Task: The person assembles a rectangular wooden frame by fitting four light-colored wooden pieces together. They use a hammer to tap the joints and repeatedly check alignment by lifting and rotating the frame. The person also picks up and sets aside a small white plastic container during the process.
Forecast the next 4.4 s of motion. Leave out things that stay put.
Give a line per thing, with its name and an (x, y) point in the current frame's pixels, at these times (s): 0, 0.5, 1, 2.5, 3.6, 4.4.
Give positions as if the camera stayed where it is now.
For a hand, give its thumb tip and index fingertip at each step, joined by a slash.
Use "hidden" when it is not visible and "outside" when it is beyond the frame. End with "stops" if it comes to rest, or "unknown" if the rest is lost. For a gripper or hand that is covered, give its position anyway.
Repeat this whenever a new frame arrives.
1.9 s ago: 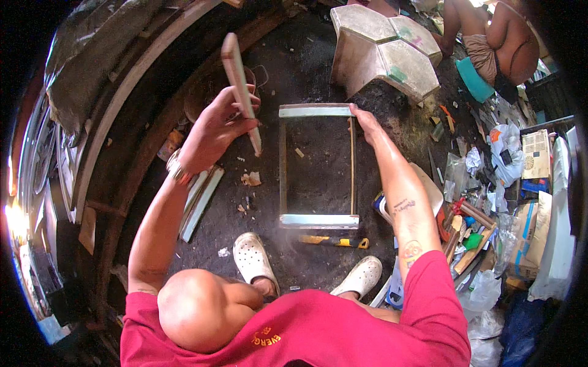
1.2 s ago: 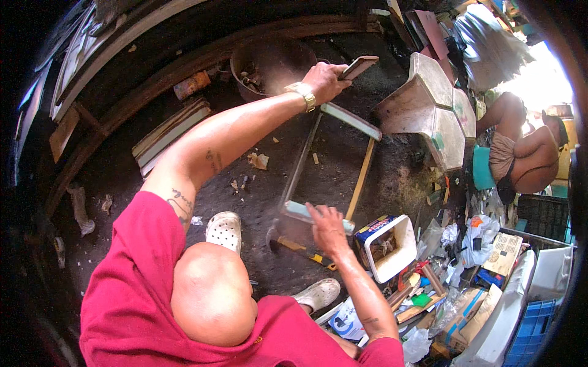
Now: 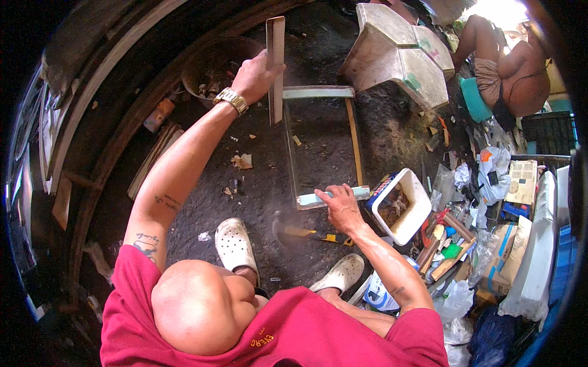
rectangular wooden frame: (324, 145) (326, 143) (326, 142) (310, 147) (307, 120) (302, 120)
loose pale blue wooden slat: (276, 70) (263, 102) (271, 137) (276, 165) (379, 138) (333, 111)
left hand: (282, 64)/(274, 58) (270, 95)/(263, 87) (277, 131)/(269, 125) (278, 132)/(288, 151) (308, 117)/(288, 99) (309, 122)/(304, 91)
right hand: (332, 210)/(318, 191) (336, 207)/(324, 189) (313, 187)/(319, 173) (306, 149)/(309, 151) (373, 129)/(394, 108) (308, 112)/(338, 99)

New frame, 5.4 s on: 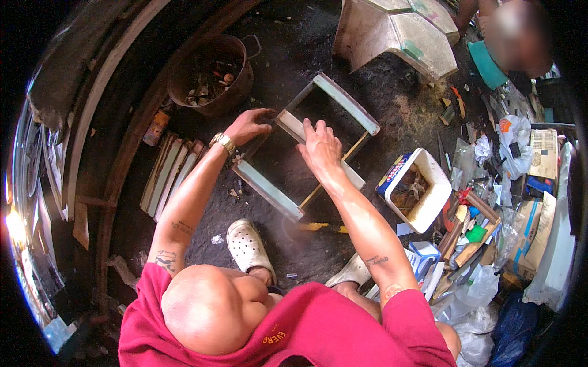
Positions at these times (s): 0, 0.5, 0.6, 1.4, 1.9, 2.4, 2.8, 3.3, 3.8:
loose pale blue wooden slat: (320, 149) (306, 136) (306, 147) (314, 154) (317, 155) (315, 146) (316, 139) (316, 133) (317, 134)
left hand: (272, 131)/(272, 112) (257, 126)/(256, 116) (256, 125)/(254, 116) (260, 125)/(260, 119) (277, 123)/(273, 119) (264, 128)/(262, 125) (264, 136)/(262, 131) stops
right hand: (301, 148)/(308, 121) (309, 147)/(313, 136) (309, 145)/(309, 137) (312, 146)/(312, 136) (349, 144)/(353, 135) (342, 132)/(354, 133) (356, 148)/(360, 128) (362, 149)/(361, 131) (363, 150)/(361, 133)

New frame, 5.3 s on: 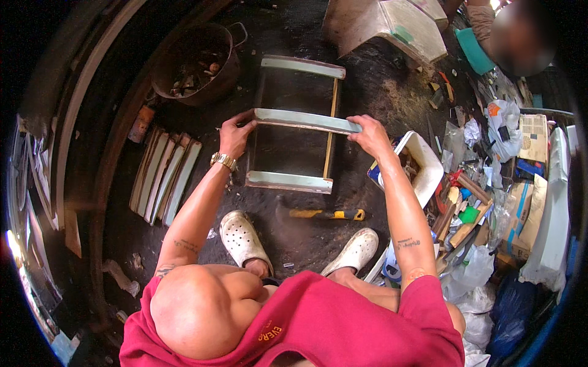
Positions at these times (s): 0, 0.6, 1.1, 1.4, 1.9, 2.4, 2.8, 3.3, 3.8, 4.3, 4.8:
loose pale blue wooden slat: (307, 120) (308, 122) (303, 100) (315, 124) (309, 124) (310, 124) (309, 122) (309, 123) (310, 121) (305, 118) (311, 121)
left hand: (254, 122)/(251, 112) (257, 126)/(249, 113) (302, 106)/(302, 106) (291, 143)/(289, 143) (251, 120)/(246, 117) (257, 121)/(252, 118) (255, 120)/(252, 119) (256, 120)/(253, 117) (261, 118)/(256, 115) (245, 107)/(242, 107) (266, 119)/(262, 113)
right hand: (351, 137)/(350, 119) (353, 134)/(350, 113) (323, 100)/(334, 55) (321, 137)/(311, 111) (320, 135)/(307, 112) (318, 134)/(306, 112) (317, 134)/(305, 111) (317, 134)/(305, 112) (320, 134)/(307, 110) (337, 127)/(331, 98) (363, 136)/(359, 115)

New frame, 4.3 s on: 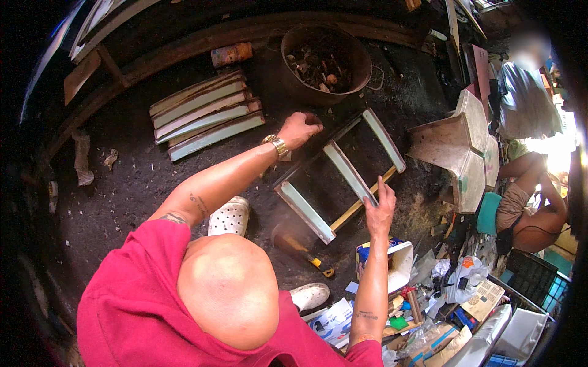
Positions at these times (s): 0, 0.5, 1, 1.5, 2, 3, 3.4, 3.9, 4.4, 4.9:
rectangular wooden frame: (342, 176) (342, 176) (342, 176) (340, 173) (370, 180) (411, 253) (434, 244) (413, 183) (410, 181) (422, 181)
loose pale blue wooden slat: (351, 174) (356, 181) (354, 181) (378, 193) (461, 258) (448, 272) (480, 275) (467, 261) (420, 259) (431, 262)
left hand: (322, 128)/(316, 124) (332, 153)/(332, 146) (354, 178)/(360, 170) (330, 144)/(323, 123) (350, 159)/(363, 125) (432, 283)/(448, 243) (441, 277)/(445, 248) (375, 235)/(390, 213) (374, 238)/(384, 230) (374, 259)/(397, 229)
right hand: (366, 199)/(381, 177) (376, 219)/(386, 203) (373, 219)/(385, 202) (401, 224)/(407, 217) (505, 290)/(509, 269) (451, 267)/(453, 242) (486, 266)/(493, 244) (467, 252)/(474, 229) (407, 246)/(412, 226) (409, 250)/(414, 232)

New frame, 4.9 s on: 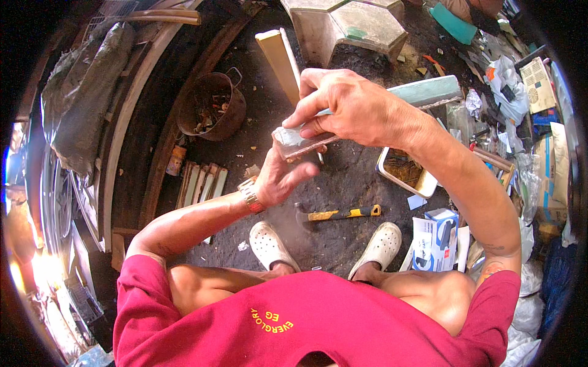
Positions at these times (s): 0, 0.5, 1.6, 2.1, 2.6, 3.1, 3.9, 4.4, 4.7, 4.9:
rectangular wooden frame: (287, 87) (289, 76) (287, 76) (284, 70) (292, 86) (255, 112) (300, 151) (319, 141) stops
loose pale blue wooden slat: (367, 112) (371, 110) (371, 113) (369, 107) (359, 99) (170, 30) (260, 84) (268, 74) (265, 71) (261, 76)
left hand: (317, 169)/(315, 131) (275, 135)/(310, 133) (273, 134)/(298, 129) (287, 144)/(295, 132) (283, 139)/(282, 128) (152, 116)/(180, 103) (232, 123)/(255, 120) (248, 105)/(267, 114) (267, 109)/(266, 109) (269, 110)/(262, 105)
right hand: (305, 135)/(294, 121) (307, 135)/(294, 123) (310, 137)/(297, 122) (303, 137)/(289, 123) (311, 96)/(291, 69) (389, 76)/(394, 61) (270, 68)/(261, 44) (264, 63)/(257, 60) (255, 61)/(250, 56) (250, 70)/(246, 66)

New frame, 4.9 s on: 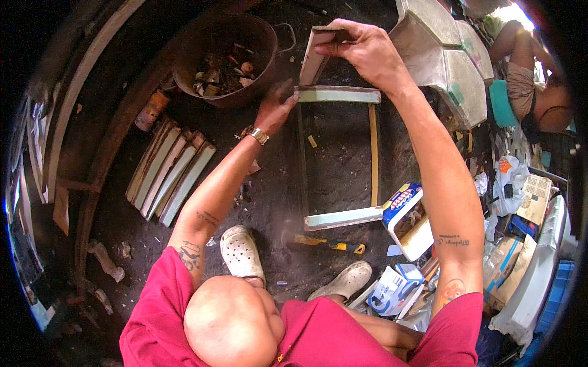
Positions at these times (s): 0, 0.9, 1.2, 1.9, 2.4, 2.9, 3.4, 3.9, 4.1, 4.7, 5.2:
loose pale blue wooden slat: (317, 55) (325, 52) (325, 53) (324, 50) (321, 52) (321, 52) (319, 50) (319, 51) (323, 47) (312, 59) (396, 47)
left hand: (298, 95)/(288, 81) (305, 92)/(301, 78) (307, 91)/(302, 79) (306, 89)/(302, 76) (303, 91)/(300, 78) (306, 90)/(301, 79) (306, 89)/(301, 77) (306, 90)/(299, 76) (306, 90)/(300, 77) (303, 91)/(296, 79) (298, 117)/(297, 93)
right hand: (322, 48)/(318, 39) (329, 48)/(323, 35) (331, 48)/(328, 26) (333, 33)/(329, 16) (331, 35)/(327, 16) (328, 34)/(325, 16) (332, 31)/(329, 15) (335, 29)/(332, 16) (348, 31)/(348, 22) (317, 30)/(324, 23) (453, 52)/(453, 45)

